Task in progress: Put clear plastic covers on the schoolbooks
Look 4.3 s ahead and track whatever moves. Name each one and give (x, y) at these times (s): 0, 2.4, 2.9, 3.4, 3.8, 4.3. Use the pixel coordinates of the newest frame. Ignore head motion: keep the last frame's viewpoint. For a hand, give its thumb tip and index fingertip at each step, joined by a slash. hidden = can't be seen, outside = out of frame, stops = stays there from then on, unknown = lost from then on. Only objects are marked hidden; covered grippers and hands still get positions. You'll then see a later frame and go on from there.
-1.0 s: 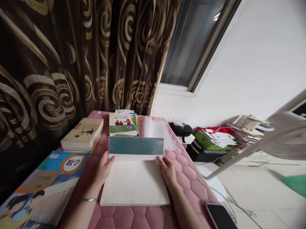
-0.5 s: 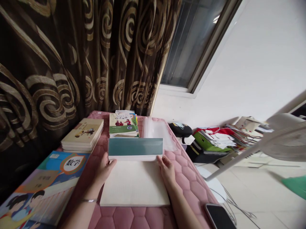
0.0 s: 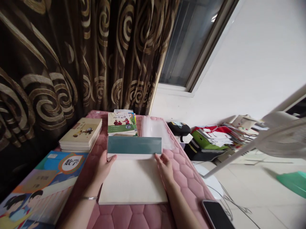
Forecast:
white-paged book with teal cover flap: (134, 170) hidden (129, 189) stops
left hand: (117, 155)/(114, 150) (100, 162)/(97, 164) (105, 162)/(104, 156) (102, 166)/(106, 159) (123, 161)/(128, 153) (125, 162)/(127, 152)

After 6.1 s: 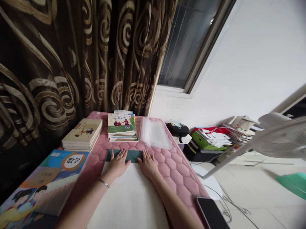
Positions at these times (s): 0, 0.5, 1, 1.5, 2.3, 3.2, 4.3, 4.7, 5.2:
left hand: (129, 160)/(128, 151) (125, 160)/(128, 152) (123, 158)/(121, 149) (112, 157)/(111, 149) (128, 159)/(129, 150) (114, 159)/(110, 148) (127, 160)/(129, 150) (117, 157)/(116, 148) (107, 166)/(109, 159)
right hand: (139, 158)/(142, 151) (125, 157)/(125, 150) (139, 156)/(141, 150) (141, 157)/(143, 150) (139, 157)/(139, 149) (144, 158)/(146, 151) (128, 158)/(128, 150) (143, 157)/(145, 151) (142, 158)/(145, 151)

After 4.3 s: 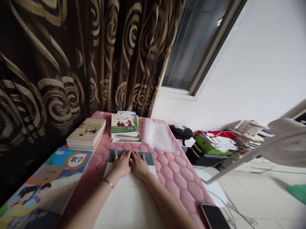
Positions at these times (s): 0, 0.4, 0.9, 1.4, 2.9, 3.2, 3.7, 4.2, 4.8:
left hand: (130, 162)/(132, 151) (120, 158)/(119, 148) (110, 166)/(112, 160) (107, 173)/(109, 165) stops
right hand: (131, 159)/(131, 151) (146, 159)/(148, 152) (145, 160)/(148, 153) (129, 159)/(132, 155) (109, 154)/(115, 152) (109, 159)/(114, 152) (110, 156)/(115, 151) (110, 151)/(117, 150) (148, 164)/(150, 165)

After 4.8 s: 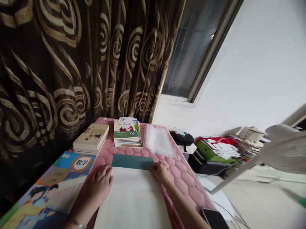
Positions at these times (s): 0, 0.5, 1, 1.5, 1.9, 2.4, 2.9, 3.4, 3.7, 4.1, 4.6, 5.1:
left hand: (109, 176)/(111, 169) (151, 178)/(151, 169) (152, 179)/(152, 170) (151, 179)/(151, 170) (153, 179)/(152, 170) (152, 179)/(152, 171) (152, 179)/(151, 170) (137, 167)/(137, 159) (132, 165)/(132, 157) (128, 165)/(131, 157) (121, 161)/(119, 154) (123, 161)/(121, 153)
right hand: (149, 168)/(151, 169) (153, 168)/(156, 170) (153, 160)/(156, 162) (154, 166)/(157, 168) (152, 157)/(156, 160) (154, 167)/(157, 169) (153, 158)/(155, 158) (151, 168)/(149, 163) (151, 168)/(149, 163) (128, 160)/(128, 154) (144, 162)/(146, 156) (144, 162)/(146, 156)

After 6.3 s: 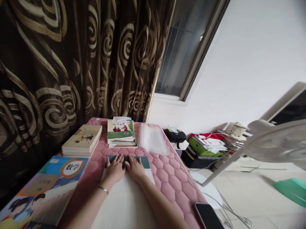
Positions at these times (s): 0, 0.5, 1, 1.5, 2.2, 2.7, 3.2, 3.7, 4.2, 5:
left hand: (124, 165)/(126, 157) (122, 164)/(118, 154) (119, 165)/(121, 154) (124, 167)/(122, 156) (122, 167)/(122, 157) (117, 166)/(112, 154) (127, 165)/(129, 156) (128, 165)/(130, 157) (117, 164)/(115, 154) (113, 165)/(113, 157)
right hand: (126, 162)/(128, 155) (140, 162)/(142, 156) (140, 163)/(142, 156) (140, 163)/(141, 156) (128, 163)/(129, 156) (143, 162)/(144, 156) (142, 163)/(144, 156) (127, 161)/(126, 155) (141, 161)/(141, 156) (122, 164)/(122, 155)

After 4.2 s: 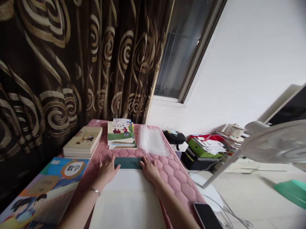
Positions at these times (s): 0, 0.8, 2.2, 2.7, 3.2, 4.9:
white-paged book with teal cover flap: (127, 191) (127, 192) (129, 188) (138, 191) (137, 185) (122, 188)
right hand: (141, 162)/(141, 157) (122, 165)/(122, 156) (129, 161)/(130, 156) unknown

